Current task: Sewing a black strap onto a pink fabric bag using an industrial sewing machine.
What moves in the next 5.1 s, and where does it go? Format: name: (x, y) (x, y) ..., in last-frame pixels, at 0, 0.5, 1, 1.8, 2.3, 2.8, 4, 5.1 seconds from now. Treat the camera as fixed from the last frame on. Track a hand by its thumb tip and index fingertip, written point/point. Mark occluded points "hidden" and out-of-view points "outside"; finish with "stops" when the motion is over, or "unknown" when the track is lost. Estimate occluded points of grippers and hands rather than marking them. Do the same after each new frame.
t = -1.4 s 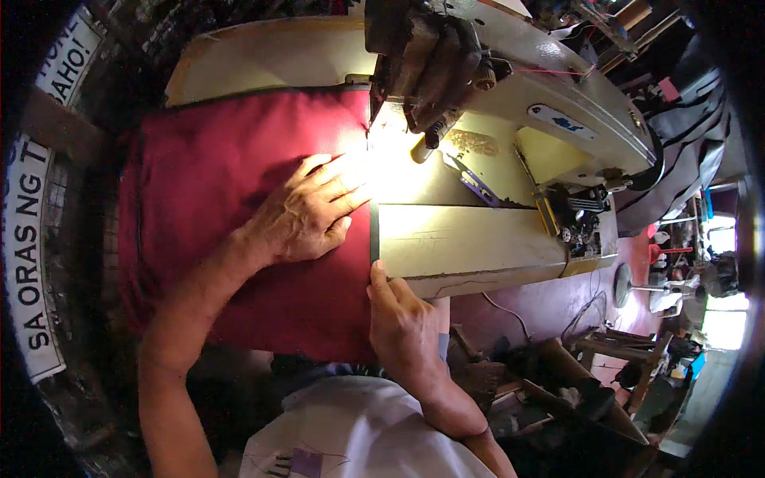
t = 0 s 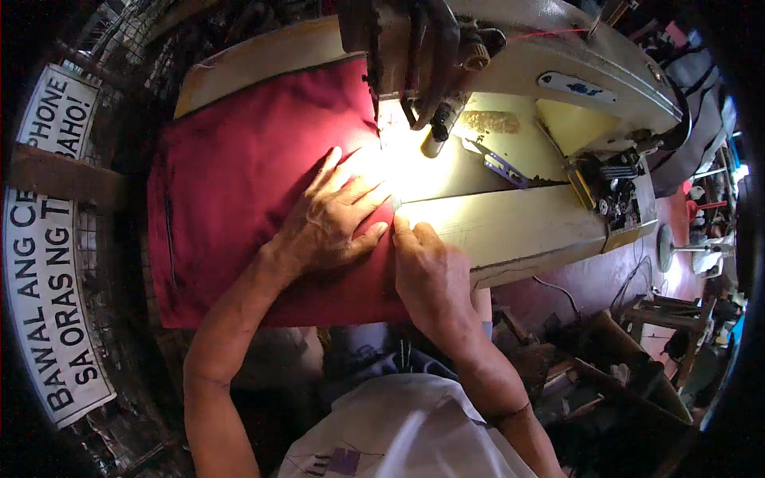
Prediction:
pink fabric bag: (273, 197) (268, 186) (266, 178) (274, 193) (269, 185) (268, 184) (267, 177) (262, 136)
black strap: (396, 209) (386, 189) (387, 183) (412, 240) (406, 235) (403, 235) (403, 233) (392, 198)
left hand: (380, 225)/(387, 185) (376, 205)/(384, 170) (375, 192)/(384, 163) (384, 278)/(396, 248) (385, 264)/(402, 238) (380, 237)/(409, 191) (385, 262)/(399, 203) (379, 206)/(381, 157)
right hand: (406, 247)/(400, 223) (402, 229)/(396, 215) (399, 216)/(396, 208) (424, 287)/(436, 248) (414, 294)/(418, 251) (416, 301)/(415, 255) (412, 300)/(408, 258) (408, 254)/(400, 212)

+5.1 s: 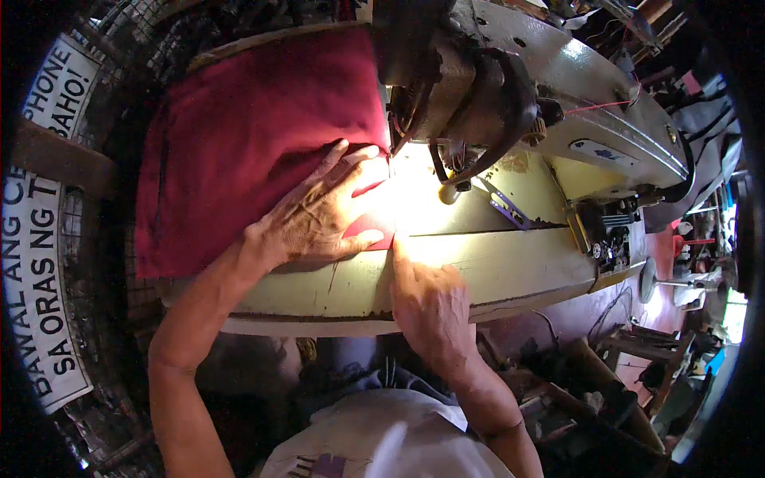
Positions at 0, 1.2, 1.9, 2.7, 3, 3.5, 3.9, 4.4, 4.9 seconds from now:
pink fabric bag: (265, 146) (268, 157) (263, 151) (268, 127) (266, 119) stops
black strap: (393, 227) (400, 236) (400, 237) (381, 230) (376, 220) (398, 228) (399, 247) stops
left hand: (380, 235)/(389, 184) (373, 240)/(404, 214) (385, 249)/(396, 226) (365, 210)/(384, 191) (367, 194)/(383, 177) (377, 228)/(395, 192) (379, 222)/(390, 192) (383, 232)/(392, 195) (384, 235)/(393, 189)
right hand: (403, 284)/(401, 242) (401, 280)/(404, 255) (407, 294)/(403, 253) (397, 265)/(397, 222) (398, 235)/(399, 192) (409, 267)/(416, 252) (703, 196)/(708, 178) (685, 209)/(685, 197) (678, 195)/(682, 186)

